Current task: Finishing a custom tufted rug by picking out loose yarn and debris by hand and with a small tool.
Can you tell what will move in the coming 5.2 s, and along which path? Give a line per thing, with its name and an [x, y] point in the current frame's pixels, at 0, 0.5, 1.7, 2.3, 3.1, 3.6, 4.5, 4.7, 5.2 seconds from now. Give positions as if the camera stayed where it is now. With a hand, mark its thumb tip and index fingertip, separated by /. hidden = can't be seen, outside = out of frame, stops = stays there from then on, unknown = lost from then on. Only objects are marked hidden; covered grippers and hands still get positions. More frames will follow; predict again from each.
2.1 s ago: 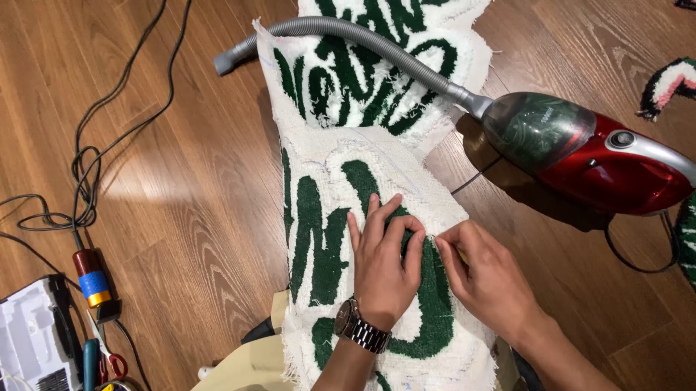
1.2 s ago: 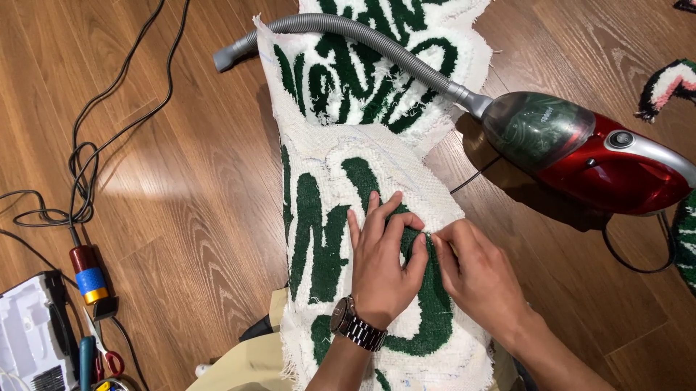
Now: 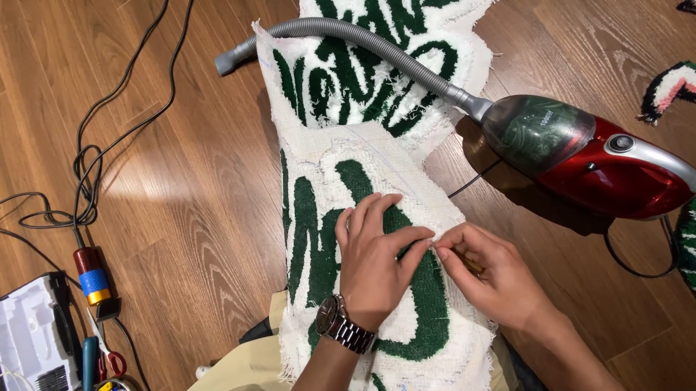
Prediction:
left hand: [430, 246]/[428, 241] [409, 172]/[395, 128] [418, 256]/[410, 223] [415, 250]/[411, 225] stops
right hand: [443, 257]/[439, 257] [443, 254]/[435, 250] [434, 255]/[433, 248] [436, 256]/[433, 250] [436, 255]/[435, 253] [430, 251]/[429, 245] [436, 254]/[440, 252] stops

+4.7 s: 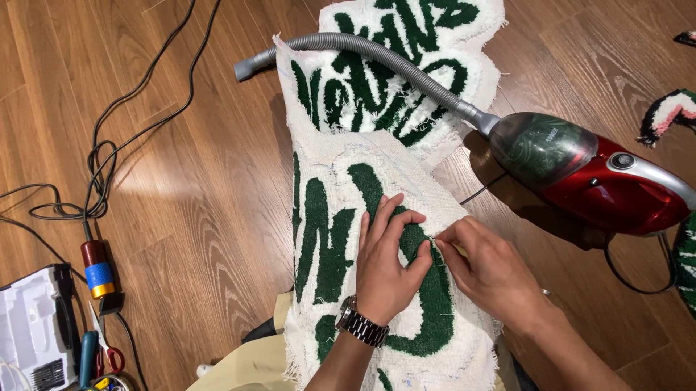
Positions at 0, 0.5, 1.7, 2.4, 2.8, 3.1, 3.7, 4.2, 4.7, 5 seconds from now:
small wooden-handled picking tool: [483, 262] [481, 263] [480, 263] [475, 257] [474, 250] [471, 248] [469, 250] [471, 245] [474, 240] [471, 246]
left hand: [425, 248]/[422, 225] [424, 249]/[422, 226] [425, 249]/[421, 225] [424, 252]/[420, 226] [422, 251]/[421, 227] [418, 247]/[421, 226] [420, 242]/[419, 223] [423, 247]/[423, 229] [421, 227]/[417, 233] [418, 223]/[415, 227]
right hand: [445, 252]/[446, 248] [442, 250]/[446, 245] [443, 252]/[446, 247] [437, 250]/[441, 246] [437, 248]/[441, 246] [436, 249]/[441, 245] [437, 244]/[438, 244] [437, 243]/[437, 241] [440, 237]/[440, 238] [445, 243]/[442, 244]

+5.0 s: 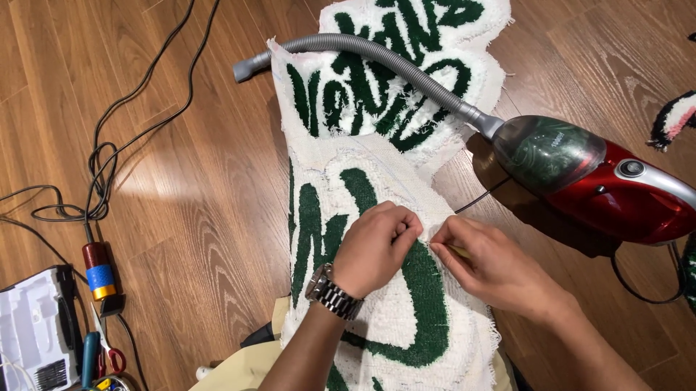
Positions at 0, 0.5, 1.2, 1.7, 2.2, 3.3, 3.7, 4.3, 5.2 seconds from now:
small wooden-handled picking tool: [470, 256] [489, 268] [474, 265] [473, 256] [476, 256] [474, 255] [475, 254] [474, 253] [470, 258]
left hand: [415, 232]/[412, 236] [413, 254]/[414, 233] [413, 255]/[414, 233] [417, 245]/[420, 241] [419, 255]/[420, 245] [415, 243]/[415, 248] [422, 257]/[414, 246] [424, 248]/[423, 243] [405, 221]/[406, 212]

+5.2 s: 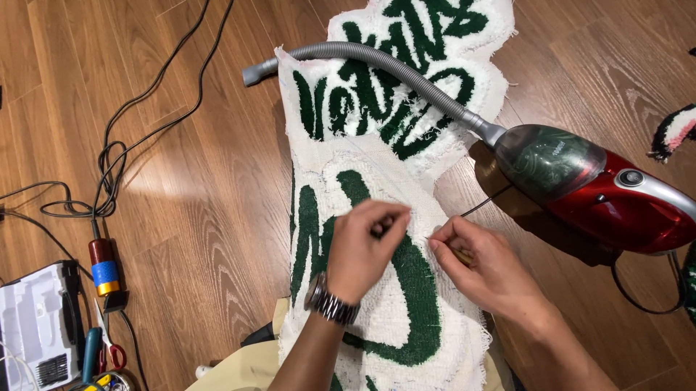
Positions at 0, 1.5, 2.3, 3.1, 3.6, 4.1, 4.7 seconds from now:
small wooden-handled picking tool: [468, 258] [490, 246] [481, 255] [462, 326] [464, 328] [465, 325] [468, 318]
left hand: [405, 220]/[406, 212] [418, 256]/[408, 233] [411, 239]/[412, 234] stops
right hand: [436, 248]/[433, 247] [437, 251]/[435, 247] [441, 252]/[439, 242] [427, 272]/[424, 266] [424, 273]/[422, 269] [425, 271]/[422, 264] [430, 270]/[424, 260]

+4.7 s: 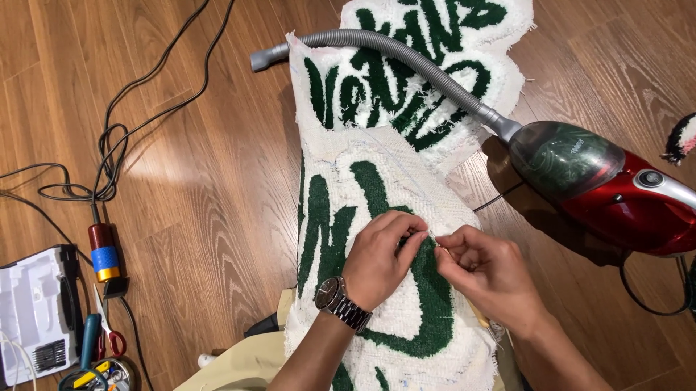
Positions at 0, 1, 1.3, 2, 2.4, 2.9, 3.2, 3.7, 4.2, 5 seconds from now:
small wooden-handled picking tool: [477, 313] [473, 317] [469, 316] [462, 307] [476, 307] [489, 308] [491, 309] [475, 310] [474, 309] [491, 308]
left hand: [420, 237]/[422, 228] [417, 229]/[417, 229] [417, 229]/[417, 230] [415, 229]/[421, 224] [423, 232]/[425, 229] [419, 225]/[422, 225] [420, 224]/[421, 226] [421, 223]/[420, 225] [422, 222]/[425, 222] [427, 222]/[427, 225]

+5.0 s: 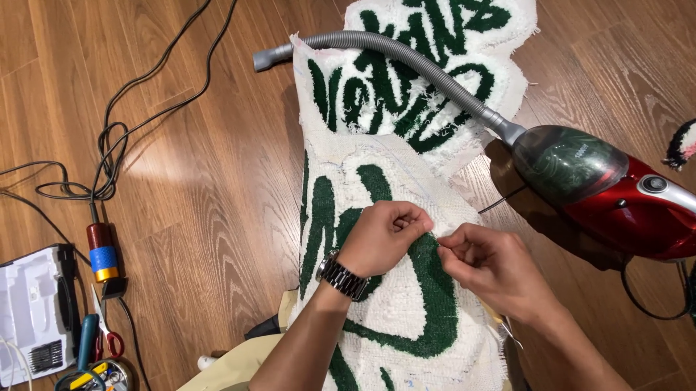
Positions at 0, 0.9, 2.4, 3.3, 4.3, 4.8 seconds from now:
small wooden-handled picking tool: [492, 313] [491, 310] [477, 241] [478, 249] [486, 252] [492, 173]
left hand: [429, 226]/[428, 229] [427, 220]/[430, 222] [453, 263]/[444, 216] [455, 263]/[445, 221] [455, 263]/[441, 210] [464, 263]/[437, 231]
right hand: [443, 263]/[439, 260] [443, 262]/[439, 260] [443, 248]/[444, 243] [453, 253]/[449, 250] [453, 248]/[457, 252] [459, 178]/[451, 146]

